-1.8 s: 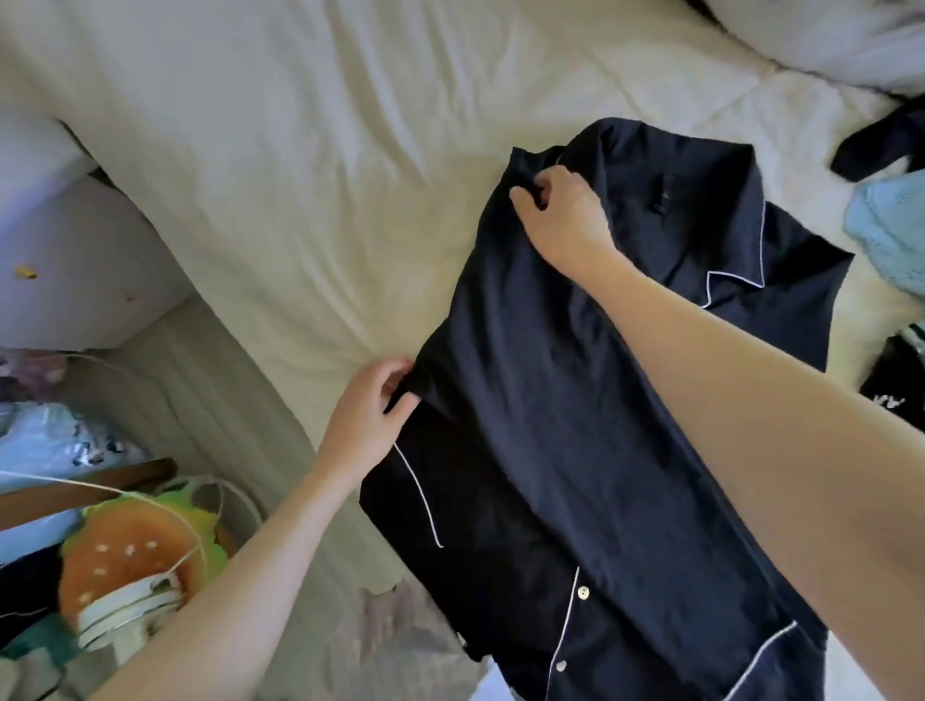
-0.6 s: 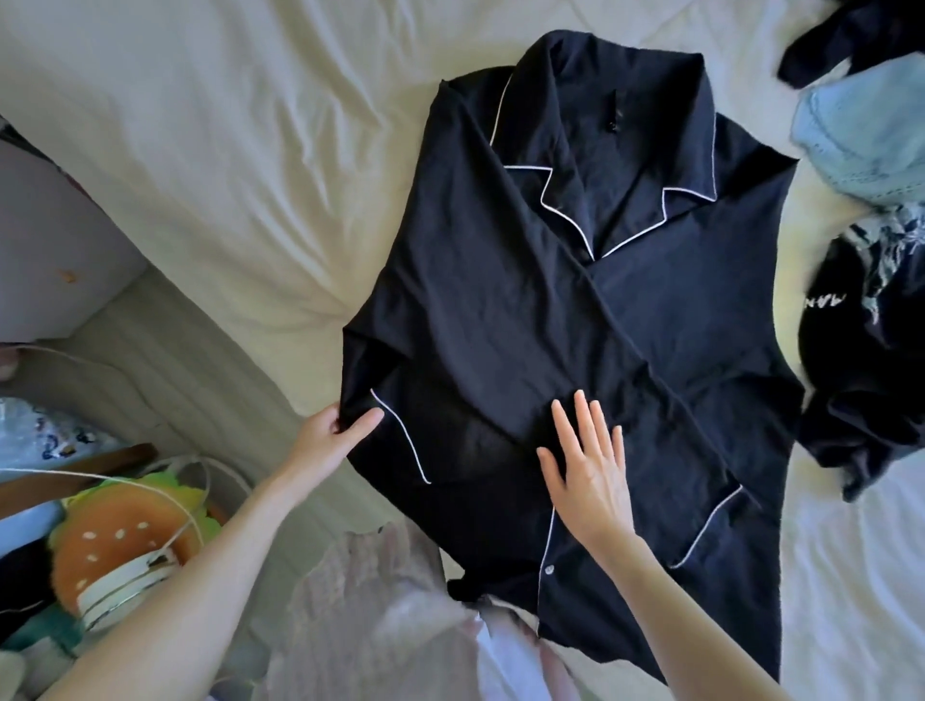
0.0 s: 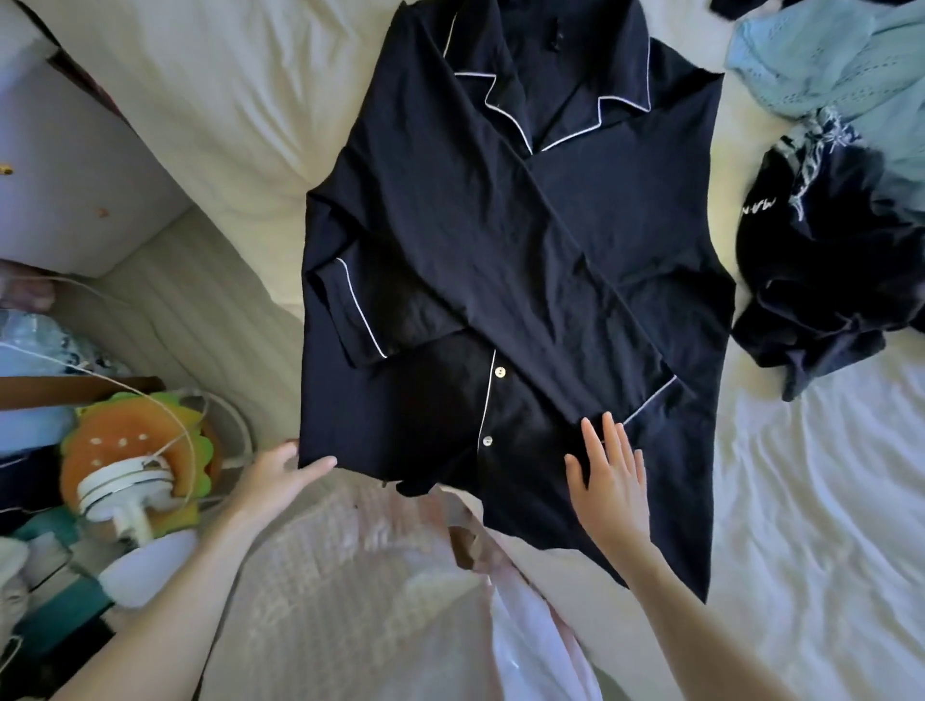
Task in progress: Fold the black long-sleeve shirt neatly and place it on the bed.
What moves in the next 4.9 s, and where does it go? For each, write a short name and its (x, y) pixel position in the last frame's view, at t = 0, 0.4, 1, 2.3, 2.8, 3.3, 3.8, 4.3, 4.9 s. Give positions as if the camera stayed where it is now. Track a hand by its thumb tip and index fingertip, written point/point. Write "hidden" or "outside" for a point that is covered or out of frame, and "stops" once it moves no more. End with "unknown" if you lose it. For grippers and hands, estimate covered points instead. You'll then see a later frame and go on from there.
black long-sleeve shirt with white piping: (520, 282) (513, 303) (499, 311) (502, 310) (502, 313) (507, 325) (554, 314) (562, 122) (534, 127)
left hand: (334, 456)/(326, 454) (334, 505)/(327, 493) (294, 524)/(298, 518) (292, 524)/(294, 516) (297, 528)/(303, 518) (298, 532)/(298, 514) (272, 374)/(276, 370) outside (416, 8)/outside
right hand: (571, 454)/(587, 416) (611, 531)/(620, 504) (471, 496)/(485, 470) (509, 520)/(511, 533) (552, 532)/(545, 551) (676, 576)/(678, 573) (812, 444)/(801, 443) (892, 13)/(886, 9) (667, 57)/(663, 51)

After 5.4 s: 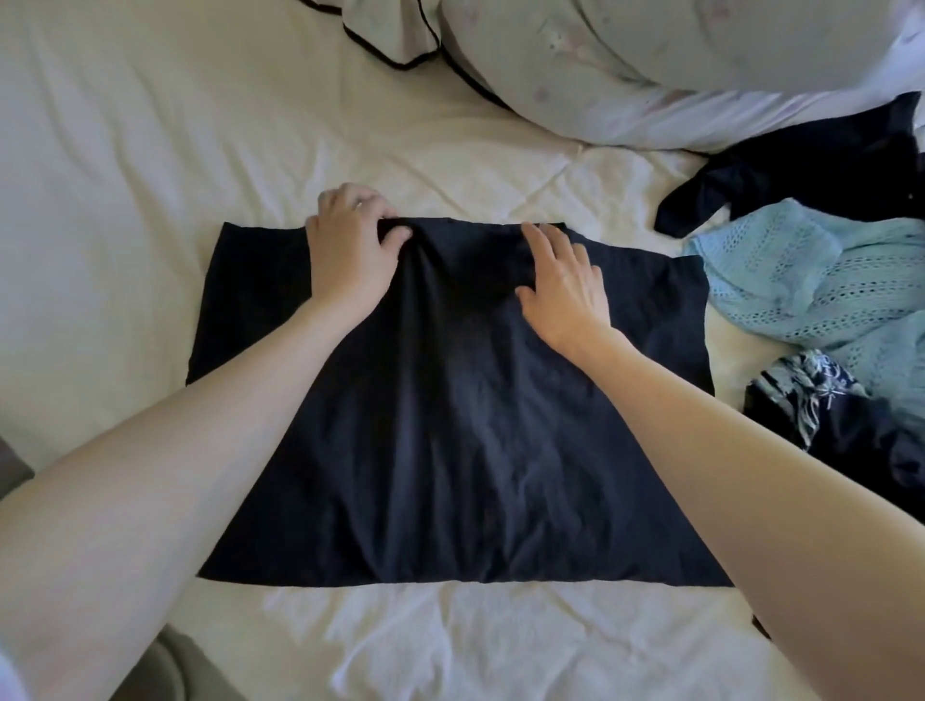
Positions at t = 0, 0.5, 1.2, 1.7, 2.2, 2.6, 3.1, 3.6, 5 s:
black long-sleeve shirt with white piping: (462, 405) (463, 397) (463, 397) (451, 460) (440, 545) (541, 628) (589, 552) (610, 559) (602, 601)
left hand: (402, 223)/(392, 220) (437, 449)/(443, 402) (252, 583)/(203, 573) (205, 629)/(203, 640) outside outside outside/(538, 700) outside (465, 613)/(466, 630)
right hand: (522, 284)/(531, 220) (491, 457)/(493, 415) (655, 595)/(640, 596) (689, 657)/(678, 639) outside outside (725, 688)/(694, 677) outside (811, 660)/(828, 693)

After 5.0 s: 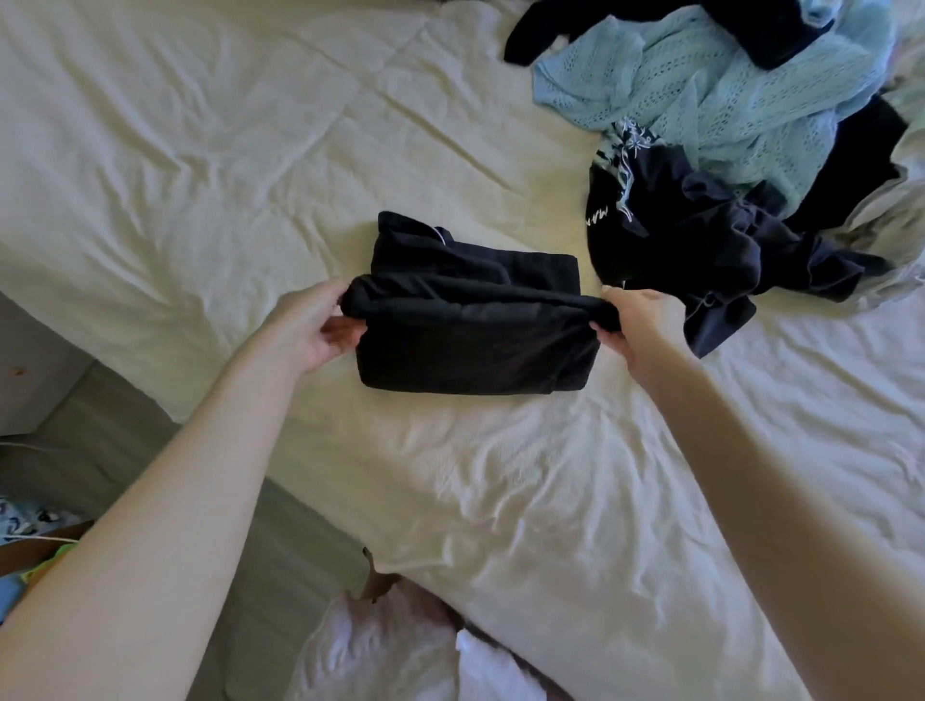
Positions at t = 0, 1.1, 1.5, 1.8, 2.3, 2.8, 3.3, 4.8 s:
black long-sleeve shirt with white piping: (477, 315) (474, 309) (473, 310) (472, 316) (455, 398) (607, 674) outside outside
left hand: (354, 292)/(354, 298) (389, 279)/(367, 280) (392, 291)/(385, 288) (386, 297)/(378, 288) (342, 375)/(340, 360) (506, 584)/(508, 560) outside outside
right hand: (599, 292)/(605, 301) (571, 301)/(592, 296) (560, 301)/(563, 309) (556, 303)/(556, 302) (577, 392)/(572, 384) outside outside outside

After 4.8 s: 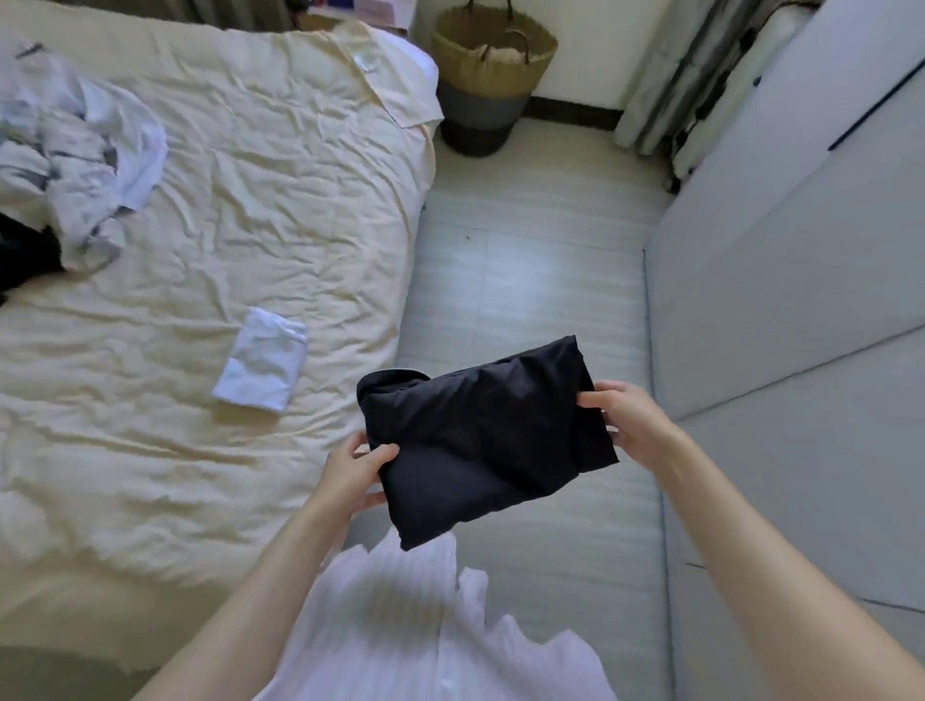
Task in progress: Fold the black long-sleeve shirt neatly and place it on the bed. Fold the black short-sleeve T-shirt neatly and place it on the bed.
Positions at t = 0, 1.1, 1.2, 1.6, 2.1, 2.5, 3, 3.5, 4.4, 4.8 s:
black long-sleeve shirt with white piping: (488, 438) (315, 207) (320, 228) (322, 240) stops
left hand: (395, 446)/(395, 436) (284, 236)/(279, 236) (291, 255)/(289, 256) (288, 264)/(286, 269) (257, 243)/(225, 247) (289, 334)/(244, 346) (233, 651)/(168, 695) outside outside outside
right hand: (570, 401)/(566, 396) (312, 143)/(305, 138) (313, 166)/(307, 160) (326, 177)/(312, 170) (287, 179)/(255, 165) (282, 274)/(231, 261) (205, 553)/(125, 540) outside outside outside

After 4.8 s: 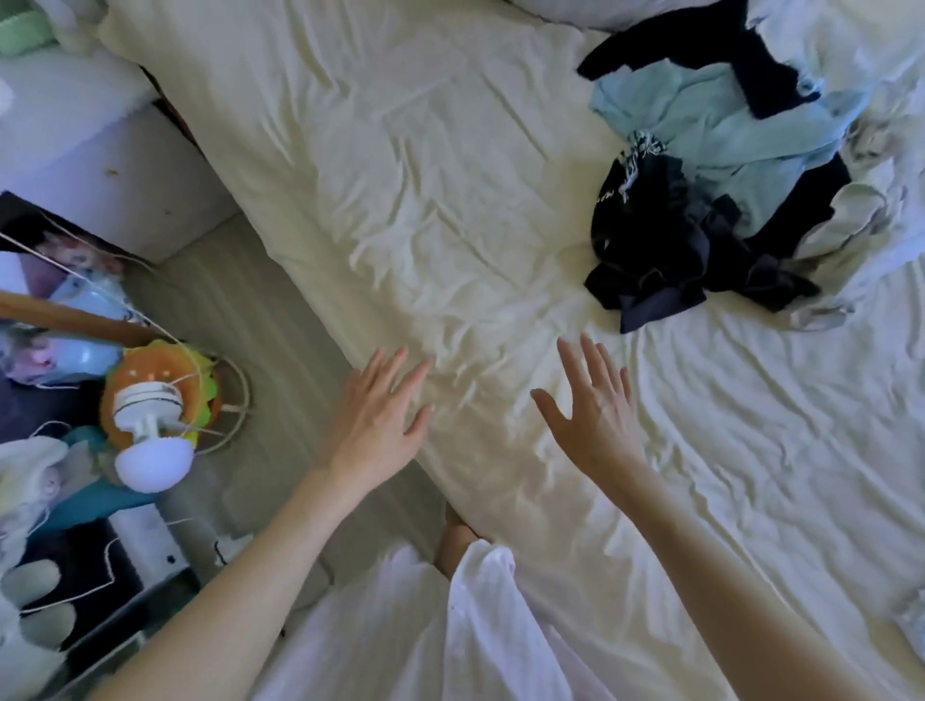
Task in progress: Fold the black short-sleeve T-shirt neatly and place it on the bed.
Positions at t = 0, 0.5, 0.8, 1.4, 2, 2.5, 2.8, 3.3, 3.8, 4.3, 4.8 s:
black short-sleeve T-shirt with butterfly logo: (665, 238) (665, 238) (658, 224) (604, 234) (514, 232) (436, 173) (446, 149) outside outside outside outside
left hand: (431, 402)/(427, 353) (472, 311)/(480, 265) (474, 312)/(482, 267) (492, 266)/(516, 244) (496, 154)/(512, 144) outside outside outside unknown
right hand: (536, 386)/(564, 335) (594, 270)/(617, 251) (604, 255)/(602, 262) (517, 287)/(513, 297) (542, 156)/(540, 141) outside outside outside unknown

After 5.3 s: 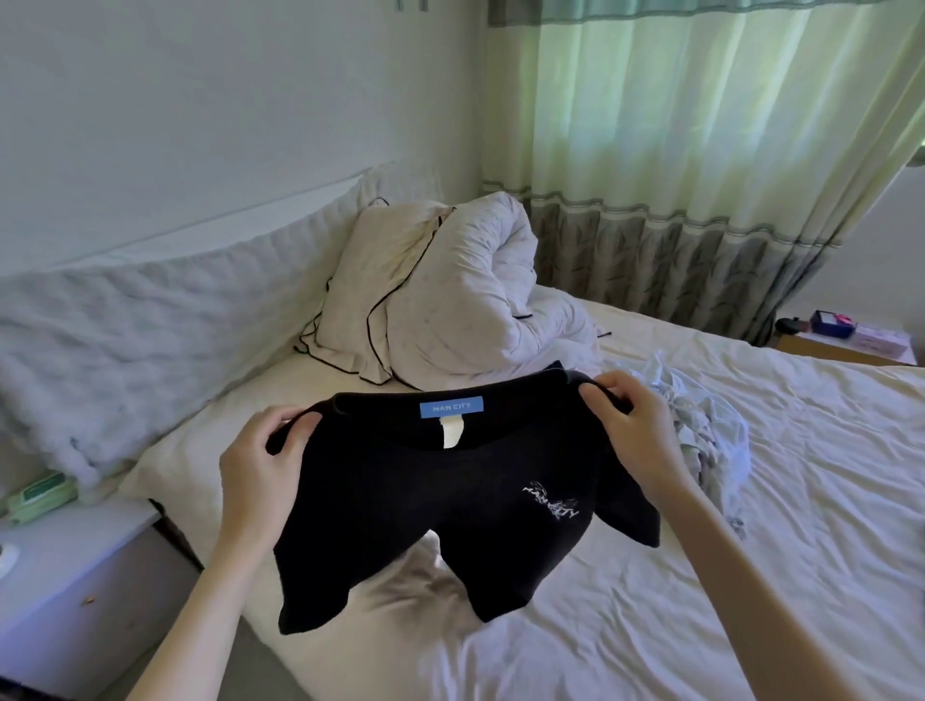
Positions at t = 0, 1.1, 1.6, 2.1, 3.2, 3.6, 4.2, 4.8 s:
black short-sleeve T-shirt with butterfly logo: (460, 491) (405, 590) (424, 526) (428, 549) (386, 508) (402, 529) (398, 524) (416, 534)
left hand: (310, 413)/(315, 415) (314, 416)/(311, 411) (380, 420)/(377, 423) (333, 474)/(330, 465) (344, 469)/(345, 464) (337, 508)/(335, 500) (335, 527)/(332, 533) (365, 564)/(365, 540)
right hand: (581, 386)/(578, 391) (499, 404)/(522, 400) (475, 417)/(488, 420) (425, 487)/(432, 472) (405, 487)/(400, 491) (387, 466)/(396, 460) (354, 462)/(358, 461) (407, 482)/(408, 479)

